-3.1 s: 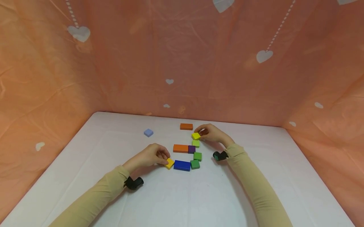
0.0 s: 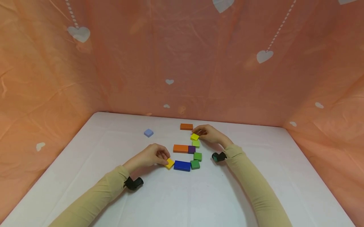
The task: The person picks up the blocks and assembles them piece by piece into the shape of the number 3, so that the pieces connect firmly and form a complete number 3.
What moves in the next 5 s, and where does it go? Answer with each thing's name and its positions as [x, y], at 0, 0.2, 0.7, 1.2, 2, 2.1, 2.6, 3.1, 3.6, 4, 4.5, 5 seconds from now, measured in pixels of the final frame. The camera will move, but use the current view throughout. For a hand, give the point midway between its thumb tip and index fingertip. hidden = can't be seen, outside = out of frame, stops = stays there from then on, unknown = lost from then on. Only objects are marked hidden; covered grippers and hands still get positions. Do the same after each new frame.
right hand: [194, 135] [194, 133] [194, 127] [191, 124] [187, 125] [187, 125] [187, 126] [186, 128] [186, 129] [186, 129] [184, 131] [182, 131]

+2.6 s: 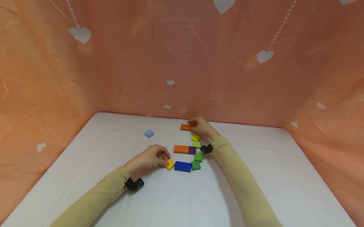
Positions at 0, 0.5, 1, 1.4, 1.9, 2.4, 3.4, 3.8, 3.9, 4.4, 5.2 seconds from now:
right hand: [187, 127] [186, 128] [187, 129] [186, 129] [185, 132] stops

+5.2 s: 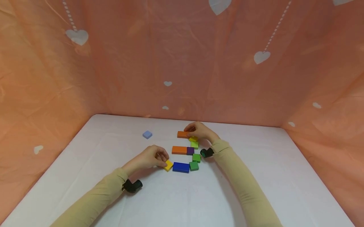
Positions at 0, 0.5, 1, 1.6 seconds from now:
left hand: [165, 163] [165, 163] [160, 152] unknown

